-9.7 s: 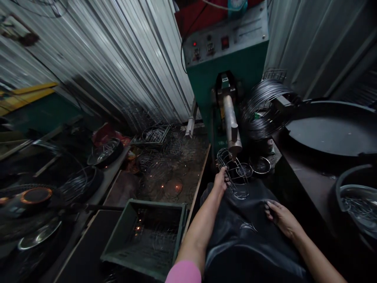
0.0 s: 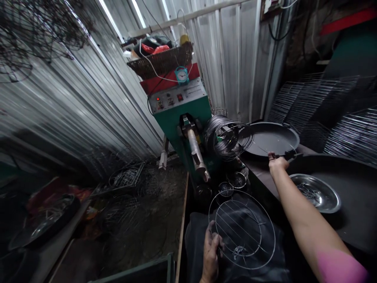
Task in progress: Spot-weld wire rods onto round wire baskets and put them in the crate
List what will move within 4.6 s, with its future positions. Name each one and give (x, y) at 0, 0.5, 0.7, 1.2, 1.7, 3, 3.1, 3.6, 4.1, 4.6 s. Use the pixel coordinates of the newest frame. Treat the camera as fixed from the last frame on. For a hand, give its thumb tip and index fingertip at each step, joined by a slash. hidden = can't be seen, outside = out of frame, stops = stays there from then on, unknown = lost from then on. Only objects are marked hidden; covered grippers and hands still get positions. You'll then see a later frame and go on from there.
round wire basket: (242, 230) (241, 229) (242, 229) (242, 226) (241, 222) (230, 210) (227, 210) (222, 216) (222, 217) (224, 222)
large wire ring: (264, 143) (299, 151) (283, 170) (240, 220) (242, 220) (229, 204) (226, 204) (222, 210) (221, 212) (223, 217)
left hand: (216, 234)/(210, 220) (215, 234)/(212, 222) (216, 235)/(212, 222) (203, 216)/(217, 211) (208, 220)/(214, 218) (199, 204)/(205, 202) (196, 207)/(202, 204) (193, 212)/(199, 209) (216, 234)/(208, 207) (217, 234)/(215, 223)
right hand: (279, 154)/(280, 153) (311, 158)/(304, 159) unknown

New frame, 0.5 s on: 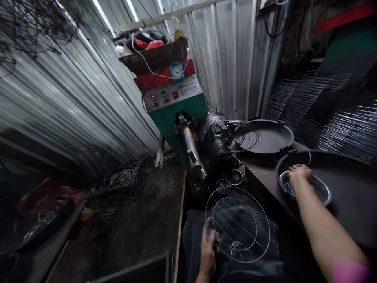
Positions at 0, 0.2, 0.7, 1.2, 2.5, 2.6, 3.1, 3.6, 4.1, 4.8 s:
round wire basket: (237, 224) (238, 224) (238, 222) (237, 218) (226, 206) (224, 207) (219, 213) (219, 214) (220, 218) (222, 227)
large wire ring: (293, 148) (277, 167) (236, 216) (238, 216) (225, 201) (223, 201) (218, 207) (218, 208) (220, 213) (222, 226)
left hand: (212, 230)/(209, 218) (213, 231)/(209, 218) (200, 213)/(214, 207) (205, 217)/(211, 215) (196, 202)/(201, 199) (193, 204)/(198, 202) (190, 209)/(195, 206) (213, 230)/(205, 204) (214, 230)/(212, 219) (218, 255)/(218, 253)

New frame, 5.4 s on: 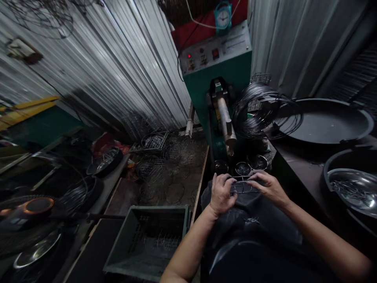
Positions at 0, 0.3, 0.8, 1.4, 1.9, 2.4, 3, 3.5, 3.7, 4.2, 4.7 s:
round wire basket: (242, 185) (241, 174) (236, 163) (234, 161) (234, 161) (234, 161) (234, 161) (235, 161) (236, 162) (236, 163) (245, 164)
large wire ring: (242, 181) (240, 170) (235, 159) (234, 157) (234, 156) (233, 157) (234, 156) (235, 157) (236, 157) (236, 159) (245, 161)
left hand: (235, 193)/(236, 182) (231, 183)/(231, 175) (228, 172)/(227, 167) (226, 169)/(226, 164) (226, 166)/(226, 162) (226, 166)/(225, 162) (231, 169)/(225, 164) (229, 168)/(223, 165) (229, 168)/(223, 164) (227, 170)/(222, 165) (247, 197)/(248, 187)
right hand: (248, 181)/(248, 182) (246, 170)/(249, 173) (240, 157)/(243, 161) (238, 154)/(241, 158) (237, 152)/(240, 156) (237, 152)/(241, 156) (237, 152)/(240, 157) (241, 154)/(242, 157) (249, 155)/(248, 157) (255, 160)/(254, 161) (261, 167)/(258, 167)

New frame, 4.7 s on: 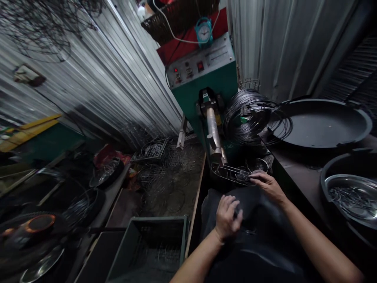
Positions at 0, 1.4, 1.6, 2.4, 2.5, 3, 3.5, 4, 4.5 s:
round wire basket: (234, 175) (222, 173) (224, 173) (222, 173) (221, 174) (223, 174) (225, 173) (222, 176) (221, 176)
large wire ring: (234, 171) (222, 170) (223, 170) (222, 170) (221, 171) (223, 171) (224, 170) (221, 172) (221, 173)
left hand: (238, 209)/(239, 199) (226, 176)/(217, 174) (226, 175)/(218, 174) (215, 174)/(211, 176) (213, 174)/(211, 177) (212, 173)/(212, 177) (211, 174)/(211, 178) (205, 177)/(209, 182) (204, 176)/(208, 179)
right hand: (250, 178)/(248, 177) (228, 171)/(229, 170) (227, 170)/(228, 170) (232, 169)/(233, 171) (229, 168)/(231, 171) (234, 170)/(234, 167) (246, 173)/(246, 170) (224, 167)/(227, 170) (225, 168)/(229, 172)

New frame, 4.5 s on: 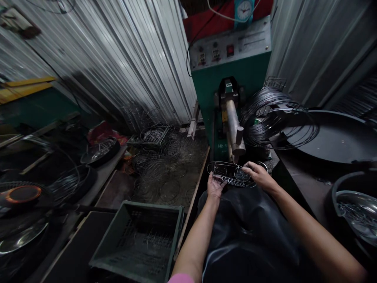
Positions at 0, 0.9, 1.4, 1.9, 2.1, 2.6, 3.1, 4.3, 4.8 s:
round wire basket: (232, 175) (236, 173) (240, 174) (237, 173) (235, 171) (236, 174) (242, 195) (237, 173) (237, 174)
large wire ring: (232, 171) (236, 170) (241, 171) (237, 170) (235, 168) (236, 171) (242, 192) (237, 170) (237, 172)
left hand: (211, 171)/(215, 175) (217, 177)/(223, 180) (255, 184)/(239, 178) (241, 178)/(238, 178) (241, 177)/(237, 177) (236, 181)/(235, 181) (238, 195)/(235, 194) (233, 165)/(232, 163) (253, 183)/(238, 176)
right hand: (242, 167)/(244, 172) (252, 173)/(252, 167) (265, 182)/(261, 181) (247, 172)/(244, 172) (246, 171)/(244, 172) (247, 174)/(247, 177) (249, 195)/(247, 195) (243, 164)/(244, 167) (257, 170)/(254, 171)

